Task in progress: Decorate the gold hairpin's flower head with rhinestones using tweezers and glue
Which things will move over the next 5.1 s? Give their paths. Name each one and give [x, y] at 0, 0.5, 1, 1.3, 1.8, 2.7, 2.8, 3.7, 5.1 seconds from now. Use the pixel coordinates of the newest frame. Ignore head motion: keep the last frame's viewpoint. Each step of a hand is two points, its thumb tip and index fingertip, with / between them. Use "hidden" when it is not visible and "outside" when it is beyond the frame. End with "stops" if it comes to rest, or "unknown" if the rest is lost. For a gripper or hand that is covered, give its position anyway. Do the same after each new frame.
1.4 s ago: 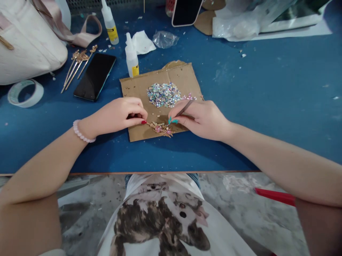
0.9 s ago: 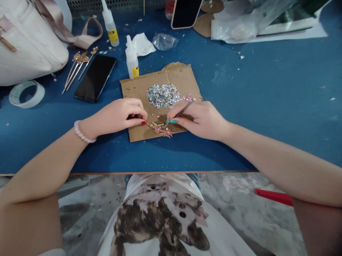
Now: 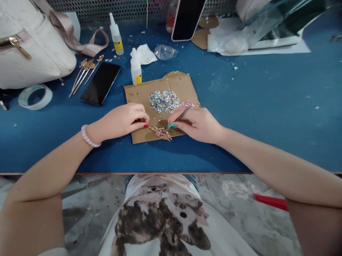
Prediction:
metal tweezers: [180, 117] [179, 118] [181, 118] [179, 118] [179, 118] [180, 121] [180, 121] [179, 127] [180, 124]
right hand: [172, 121]/[169, 126] [171, 123]/[169, 128] [172, 122]/[169, 126] [171, 121]/[168, 126] [172, 121]/[169, 127] [172, 123]/[171, 129] [172, 124]/[170, 129] [171, 128]/[169, 132] [172, 127]/[171, 132]

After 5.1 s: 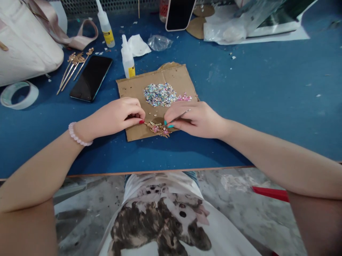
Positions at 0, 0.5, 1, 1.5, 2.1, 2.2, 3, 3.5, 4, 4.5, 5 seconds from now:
metal tweezers: [177, 118] [175, 114] [176, 113] [181, 113] [185, 112] [185, 112] [184, 108] stops

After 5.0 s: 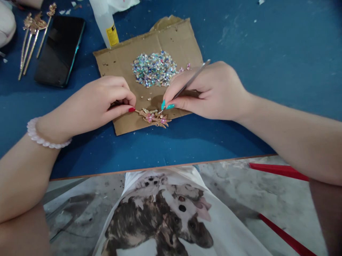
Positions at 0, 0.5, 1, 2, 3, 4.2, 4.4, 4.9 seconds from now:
metal tweezers: [185, 86] [187, 81] [183, 81] [182, 81] [182, 84] [179, 86] [178, 90] [176, 89]
right hand: [165, 104]/[163, 110] [166, 101]/[163, 103] [165, 102]/[161, 101] [165, 101]/[161, 101] [166, 97]/[162, 104] [166, 99]/[164, 103] [166, 99]/[163, 106] [164, 97]/[160, 104]

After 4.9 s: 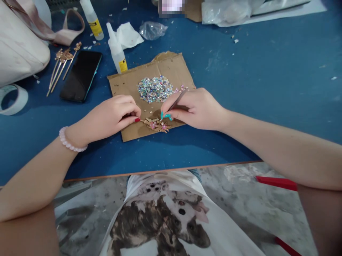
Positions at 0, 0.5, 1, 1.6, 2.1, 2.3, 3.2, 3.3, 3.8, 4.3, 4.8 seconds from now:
gold flower hairpin with pink rhinestones: [154, 125] [154, 125] [152, 126] [152, 121] [151, 106] [149, 99] [156, 96] [156, 96] [156, 96] [156, 93] [155, 93]
metal tweezers: [174, 105] [174, 102] [174, 101] [187, 86] [197, 87] [207, 87] [203, 99] [199, 100] [198, 103] [194, 101] [200, 97]
left hand: [138, 117]/[136, 120] [138, 117]/[135, 121] [139, 118]/[136, 119] [135, 114]/[133, 116] [130, 109]/[138, 105] [129, 108]/[137, 103] [138, 118]/[152, 105] [138, 117]/[151, 105] [137, 117]/[150, 103] [137, 115]/[149, 99] [139, 114]/[149, 101]
right hand: [164, 111]/[161, 116] [163, 111]/[161, 115] [162, 111]/[159, 112] [167, 98]/[168, 104] [174, 92]/[172, 90] [183, 88]/[178, 90] [182, 98]/[177, 97] [178, 101]/[177, 100] [176, 103]/[174, 102] [179, 100]/[172, 97] [178, 97]/[173, 99]

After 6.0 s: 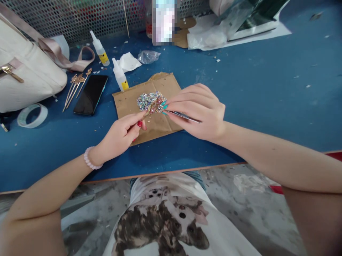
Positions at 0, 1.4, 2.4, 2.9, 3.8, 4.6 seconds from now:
gold flower hairpin with pink rhinestones: [155, 107] [155, 113] [155, 112] [155, 112] [154, 114] [153, 111]
metal tweezers: [181, 115] [183, 115] [182, 117] [179, 121] [179, 124] [179, 121]
right hand: [165, 111]/[163, 115] [167, 112]/[167, 117] [163, 112]/[166, 116] [163, 114]/[161, 116] [161, 117]/[160, 115] [163, 117]/[162, 115]

